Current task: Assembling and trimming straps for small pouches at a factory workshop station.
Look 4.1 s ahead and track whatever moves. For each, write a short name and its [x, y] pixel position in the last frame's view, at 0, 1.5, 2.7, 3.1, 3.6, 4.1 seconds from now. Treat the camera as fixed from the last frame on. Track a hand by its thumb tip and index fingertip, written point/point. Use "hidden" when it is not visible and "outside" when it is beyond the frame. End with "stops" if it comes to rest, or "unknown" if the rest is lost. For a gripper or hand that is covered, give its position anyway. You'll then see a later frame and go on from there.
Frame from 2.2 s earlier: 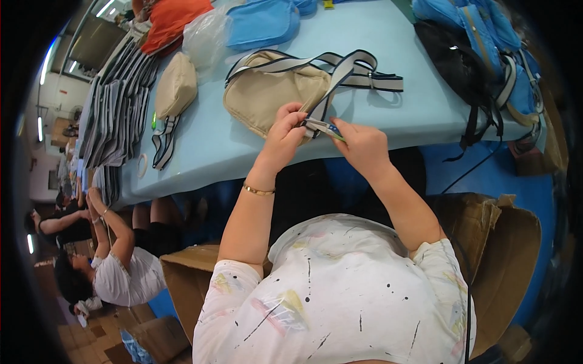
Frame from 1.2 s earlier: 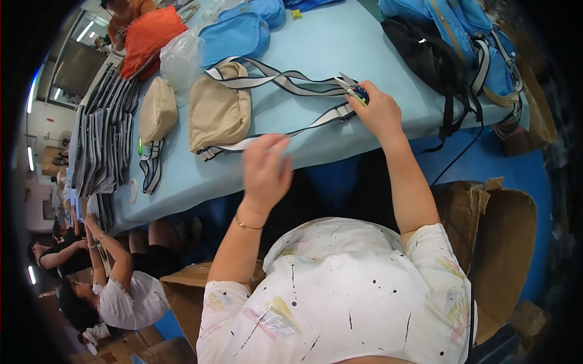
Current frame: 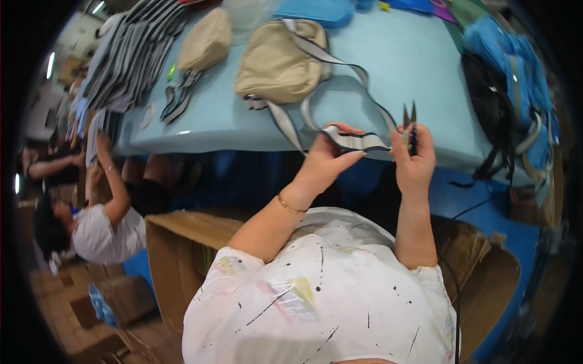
beige pouch with striped strap: [281, 62] [284, 66] [293, 63] [293, 63] [289, 62] [284, 64]
green and blue thread snips: [410, 128] [383, 161] [352, 154] [354, 157] [353, 158] [377, 144]
left hand: [362, 156]/[356, 134] [347, 144]/[353, 135] [327, 160]/[333, 142] [329, 162]/[334, 143] [326, 161]/[332, 142] [348, 172]/[350, 153]
right hand: [392, 136]/[401, 134] [369, 170]/[374, 160] [353, 168]/[357, 139] [355, 168]/[359, 142] [356, 168]/[359, 144] [367, 154]/[372, 143]

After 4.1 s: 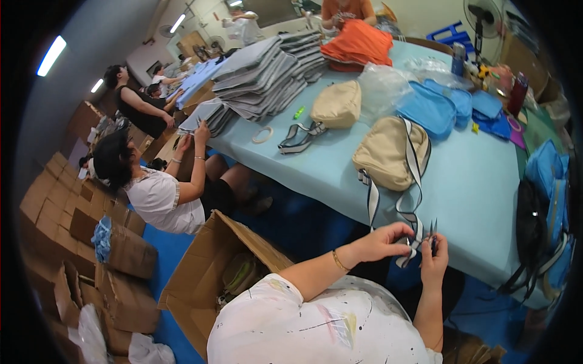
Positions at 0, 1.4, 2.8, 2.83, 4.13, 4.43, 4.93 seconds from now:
green and blue thread snips: [433, 238] [439, 232] [432, 229] [431, 228] [422, 221] [419, 238] [421, 234]
left hand: [406, 251]/[413, 238] [412, 249]/[413, 230] [411, 228]/[409, 234] [410, 226]/[408, 234] [388, 230]/[395, 230] [386, 225]/[393, 227] [384, 222]/[390, 225]
right hand: [423, 244]/[430, 237] [425, 235]/[436, 232] [421, 231]/[430, 226] [419, 232]/[429, 226] [409, 224]/[413, 221] [408, 244]/[420, 224] [411, 247]/[421, 228]

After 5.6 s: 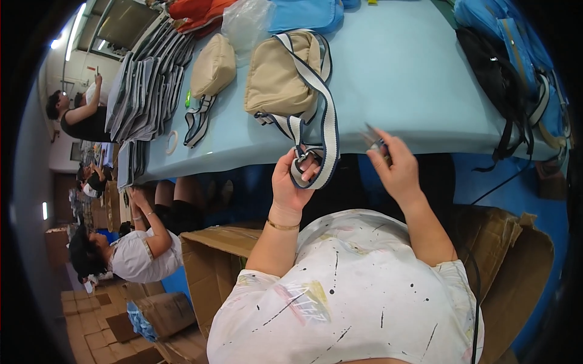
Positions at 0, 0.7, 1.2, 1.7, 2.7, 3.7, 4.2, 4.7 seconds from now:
beige pouch with striped strap: [283, 76] [284, 76] [282, 77] [279, 77] [285, 78] [292, 82] [305, 135] [330, 164]
green and blue thread snips: [378, 144] [426, 95] [426, 96] [432, 101] stops
left hand: [290, 150]/[299, 151] [310, 164]/[306, 152] [312, 168]/[310, 145] [330, 182]/[331, 178] [277, 114]/[282, 95] [313, 125]/[315, 89] [280, 98]/[266, 80] [280, 138]/[280, 127]
right hand: [372, 151]/[379, 130] [426, 99]/[430, 87] [426, 100]/[429, 90] [357, 208]/[353, 200] [409, 199]/[401, 201] [431, 181]/[436, 155] [501, 147]/[506, 132] [505, 174]/[517, 163]

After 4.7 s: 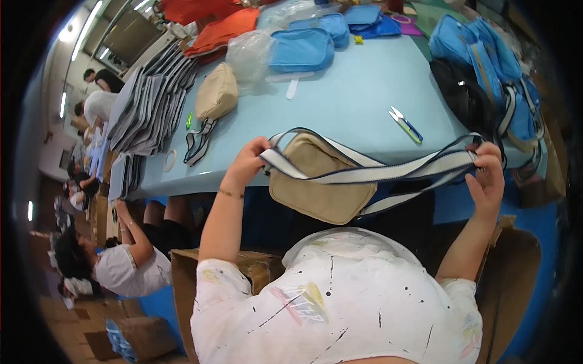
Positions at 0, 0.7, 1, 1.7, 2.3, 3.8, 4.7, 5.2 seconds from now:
beige pouch with striped strap: [319, 180] [306, 201] [294, 207] [339, 205] [345, 198] [304, 215] [306, 237] [310, 240]
left hand: [273, 162]/[273, 152] [236, 213]/[221, 187] [232, 202]/[237, 182] [265, 207]/[258, 179] [319, 167]/[316, 162] [295, 187]/[302, 167] [234, 185]/[258, 171] [271, 218]/[279, 209]
right hand: [471, 173]/[478, 160] [438, 161]/[437, 142] [454, 177]/[455, 162] [412, 187]/[418, 154] [350, 191]/[343, 145] [303, 199]/[306, 177] [295, 218]/[287, 215] [302, 220]/[294, 213]

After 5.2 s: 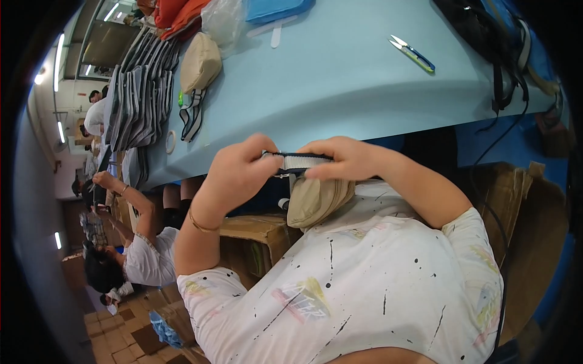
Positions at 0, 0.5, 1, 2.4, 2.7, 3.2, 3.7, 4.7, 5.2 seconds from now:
beige pouch with striped strap: [320, 197] [332, 190] [322, 183] [327, 202] [367, 140] [331, 170] [301, 154] [310, 165] [325, 182]
left hand: [272, 177]/[278, 166] [306, 212]/[314, 192] [280, 179]/[284, 175] [341, 200]/[337, 152] [268, 196]/[259, 166] [201, 182]/[196, 138] [199, 121]/[182, 66] [219, 152]/[222, 141] [232, 227]/[236, 201]
right hand: [306, 174]/[299, 168] [328, 189]/[336, 188] [311, 195]/[294, 159] [353, 195]/[332, 157] [472, 79]/[447, 49] [405, 147]/[398, 113] [351, 155]/[338, 116] [466, 140]/[449, 108] [495, 80]/[489, 43]

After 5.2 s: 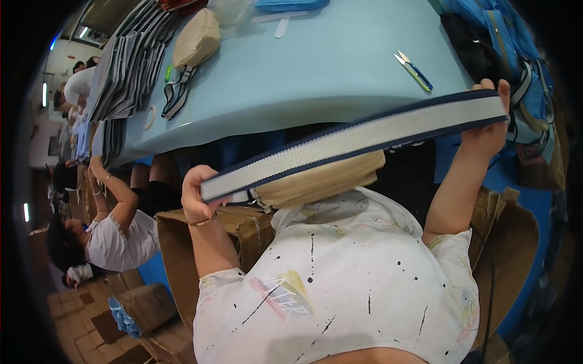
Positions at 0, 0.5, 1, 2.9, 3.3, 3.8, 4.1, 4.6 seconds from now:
beige pouch with striped strap: [319, 177] [325, 178] [363, 169] [340, 165] [340, 157] [328, 165] [324, 159] [308, 165]
left hand: [207, 215]/[215, 188] [268, 200]/[274, 199] [316, 197]/[332, 189] [313, 218]/[320, 203] [320, 202]/[318, 194] [281, 186]/[295, 189] [290, 192]/[300, 191] [318, 210]/[322, 198]
right hand: [491, 110]/[492, 77] [436, 119]/[437, 72] [301, 221]/[278, 209] [359, 223]/[349, 216] [336, 193]/[328, 182] [358, 154]/[351, 139] [347, 167]/[347, 146] [355, 173]/[354, 165]

